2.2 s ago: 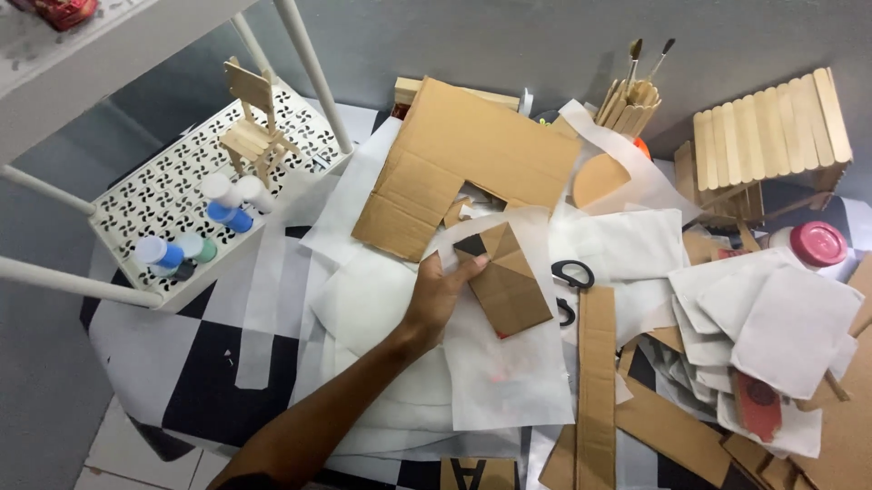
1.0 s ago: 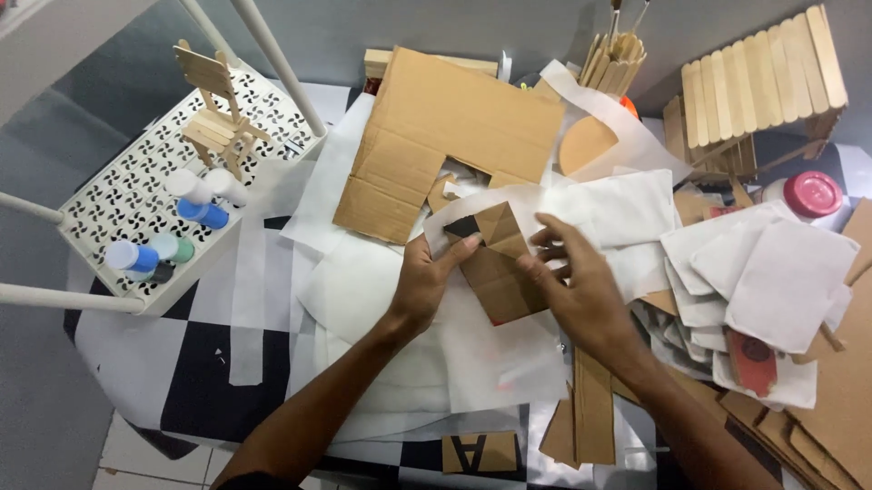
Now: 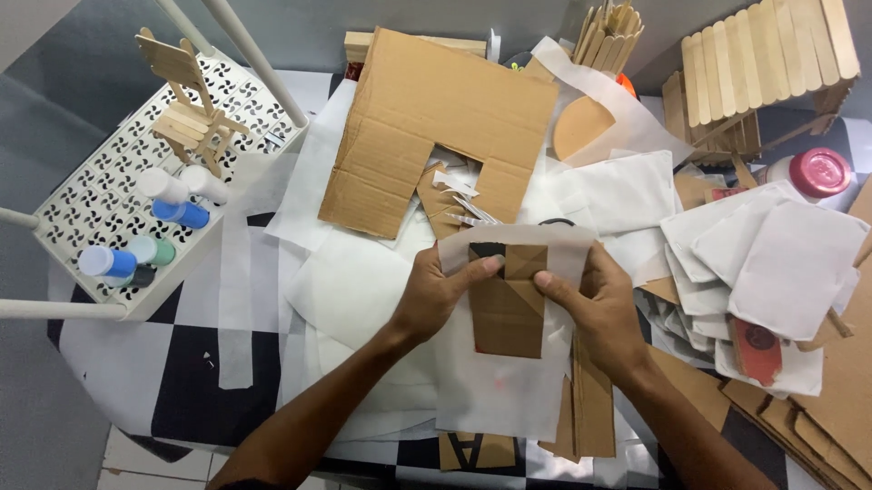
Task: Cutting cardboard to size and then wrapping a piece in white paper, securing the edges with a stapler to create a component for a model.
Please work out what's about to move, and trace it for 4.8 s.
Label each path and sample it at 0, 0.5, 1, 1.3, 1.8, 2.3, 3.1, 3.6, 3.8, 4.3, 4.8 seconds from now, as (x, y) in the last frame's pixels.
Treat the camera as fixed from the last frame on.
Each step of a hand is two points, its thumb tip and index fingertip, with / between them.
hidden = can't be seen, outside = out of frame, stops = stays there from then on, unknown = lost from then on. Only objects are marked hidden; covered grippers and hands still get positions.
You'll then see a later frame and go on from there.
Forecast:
small rectangular cardboard piece: (507, 299) (491, 274) (540, 251) (517, 250) (523, 282) (516, 283) (503, 275) (505, 273) (492, 258) (483, 252) (483, 252)
translucent white paper sheet: (507, 335) (502, 312) (497, 290) (510, 298) (525, 321) (517, 323) (508, 315) (509, 312) (504, 301) (500, 294) (500, 294)
left hand: (503, 258)/(507, 244) (481, 233)/(481, 218) (458, 221)/(485, 233) (506, 254)/(512, 249) (502, 254)/(507, 243) (501, 256)/(502, 233) (480, 236)/(484, 218) (477, 235)/(482, 216) (461, 220)/(465, 202) stops
right hand: (532, 275)/(543, 242) (512, 291)/(544, 269) (552, 284)/(550, 290) (505, 300)/(498, 274) (521, 283)/(523, 274) (515, 281)/(527, 284) (517, 280)/(520, 281) (521, 282)/(518, 271) (518, 282)/(515, 269) (518, 287)/(518, 278) (510, 294)/(513, 277)

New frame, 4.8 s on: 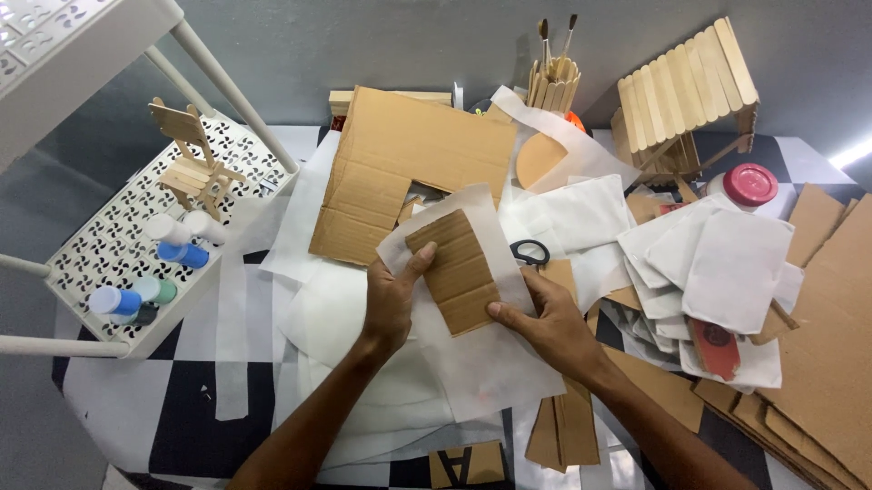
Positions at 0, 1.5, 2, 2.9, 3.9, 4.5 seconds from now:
translucent white paper sheet: (474, 308) (484, 325) stops

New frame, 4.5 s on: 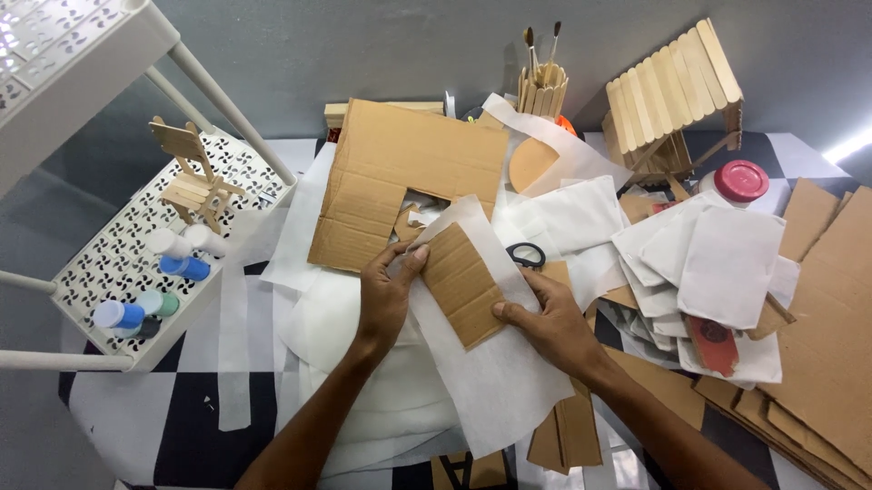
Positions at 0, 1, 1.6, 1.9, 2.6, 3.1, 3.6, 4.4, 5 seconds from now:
small rectangular cardboard piece: (463, 284) (460, 280) (458, 333) (471, 355) hidden hidden hidden (472, 228) (472, 236)
translucent white paper sheet: (484, 329) (482, 323) (474, 347) (473, 377) (533, 222) (485, 223) (473, 229) stops
left hand: (427, 247)/(432, 241) (426, 247)/(427, 239) (455, 277)/(458, 263) (468, 298)/(474, 286) (438, 298)/(437, 308) (473, 293)/(488, 296) (462, 288)/(466, 288) (488, 304)/(487, 304) (470, 296)/(461, 293)
right hand: (492, 307)/(486, 279) (488, 302)/(483, 284) (536, 251)/(501, 265) (495, 295)/(487, 299) (552, 282)/(551, 286) (502, 286)/(500, 289) (497, 295)/(491, 293) (500, 298)/(497, 306) (496, 299)/(499, 311)

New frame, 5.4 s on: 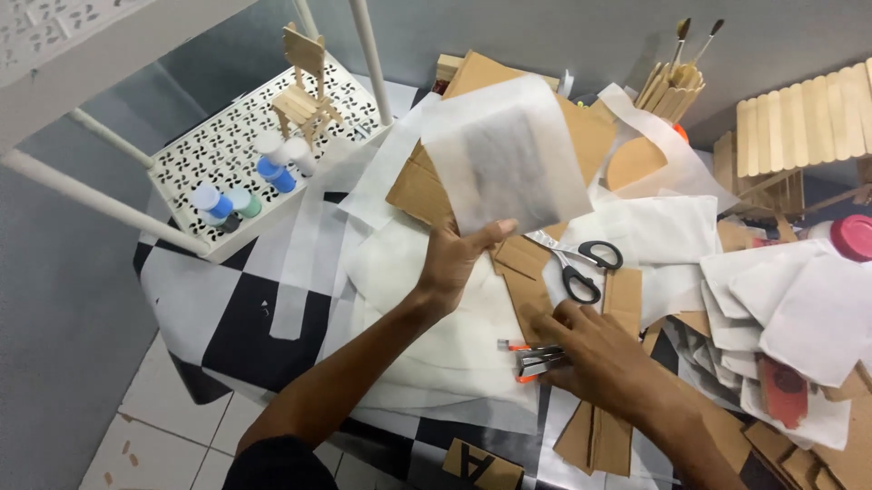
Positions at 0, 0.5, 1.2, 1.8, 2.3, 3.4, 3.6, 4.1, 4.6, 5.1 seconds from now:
small rectangular cardboard piece: (510, 169) (518, 186) (546, 207) (542, 207) (535, 200) (576, 221) (584, 217) (564, 217) (571, 224) (575, 224)
translucent white paper sheet: (505, 157) (520, 177) (546, 201) (541, 202) (533, 193) (574, 210) (586, 202) (566, 209) (567, 216) (576, 216)
orange-tipped metal stapler: (541, 361) (563, 297) (577, 304) (577, 304) (578, 294) (644, 285) (654, 289) (625, 290) (634, 285) (629, 283)
left hand: (514, 221)/(494, 228) (534, 238)/(522, 226) (556, 261)/(546, 257) (551, 257)/(541, 260) (535, 256)/(527, 260) (544, 261)/(538, 245) (557, 279)/(552, 266) (548, 278)/(549, 275) (560, 286)/(563, 282) (570, 287)/(565, 281)
right hand: (549, 377)/(535, 332) (550, 317)/(545, 302) (562, 286)/(557, 285) (565, 288)/(560, 287) (582, 281)/(565, 281) (585, 285)/(607, 282) (588, 277)/(616, 283) (570, 288)/(597, 289) (574, 288)/(605, 282) (570, 285)/(595, 276)

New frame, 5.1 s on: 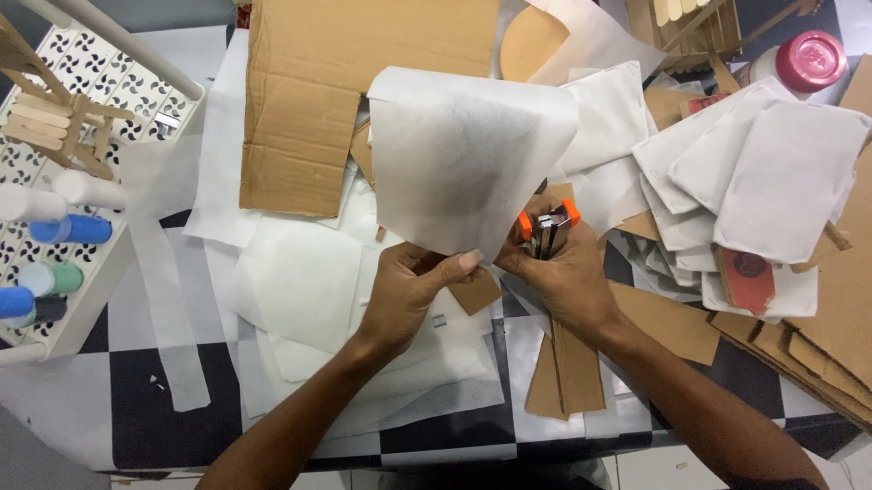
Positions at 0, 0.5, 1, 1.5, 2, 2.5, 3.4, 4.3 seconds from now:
small rectangular cardboard piece: (466, 171) (472, 163) (482, 176) (495, 176) (507, 179) (493, 179) (455, 174) (352, 137)
translucent white paper sheet: (465, 161) (468, 149) (475, 165) (487, 159) (501, 160) (487, 165) (439, 159) (317, 124)
orange-tipped metal stapler: (548, 230) (554, 232) (561, 227) (564, 227) (563, 231) (551, 231) (532, 242) (512, 235)
left hand: (480, 258)/(479, 242) (473, 247)/(466, 228) (482, 258)/(480, 237) (485, 258)/(470, 212) (474, 254)/(453, 205) (475, 251)/(454, 208) (464, 251)/(436, 196) (363, 196)/(370, 171)
right hand: (481, 252)/(508, 230) (491, 244)/(522, 228) (498, 242)/(529, 228) (495, 246)/(523, 233) (497, 249)/(515, 233) (488, 250)/(509, 236) (478, 260)/(495, 244) (523, 219)/(507, 187)

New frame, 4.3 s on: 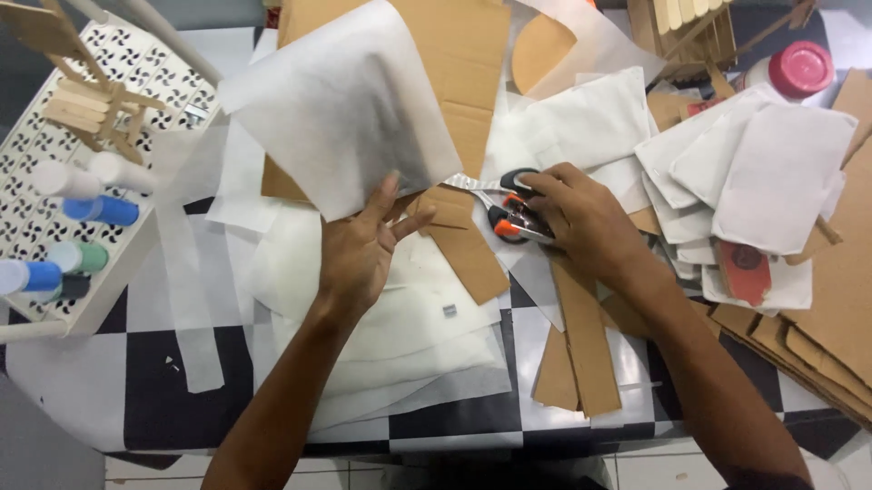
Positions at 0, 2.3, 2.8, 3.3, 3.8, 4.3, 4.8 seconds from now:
small rectangular cardboard piece: (379, 125) (311, 86) (323, 88) (328, 94) (367, 103) (359, 114) (374, 112)
translucent white paper sheet: (347, 112) (275, 83) (289, 83) (296, 80) (326, 92) (335, 99) (354, 103)
orange-tipped metal stapler: (525, 225) (516, 269) stops
black-handled scissors: (482, 189) (482, 189) (482, 189) (482, 189) (466, 202) (575, 148) (526, 208)
left hand: (388, 181)/(393, 158) (328, 143)/(325, 126) (348, 145)/(349, 142) (354, 154)/(350, 142) (380, 167)/(381, 151) (375, 181)/(356, 156) (392, 182)/(386, 159)

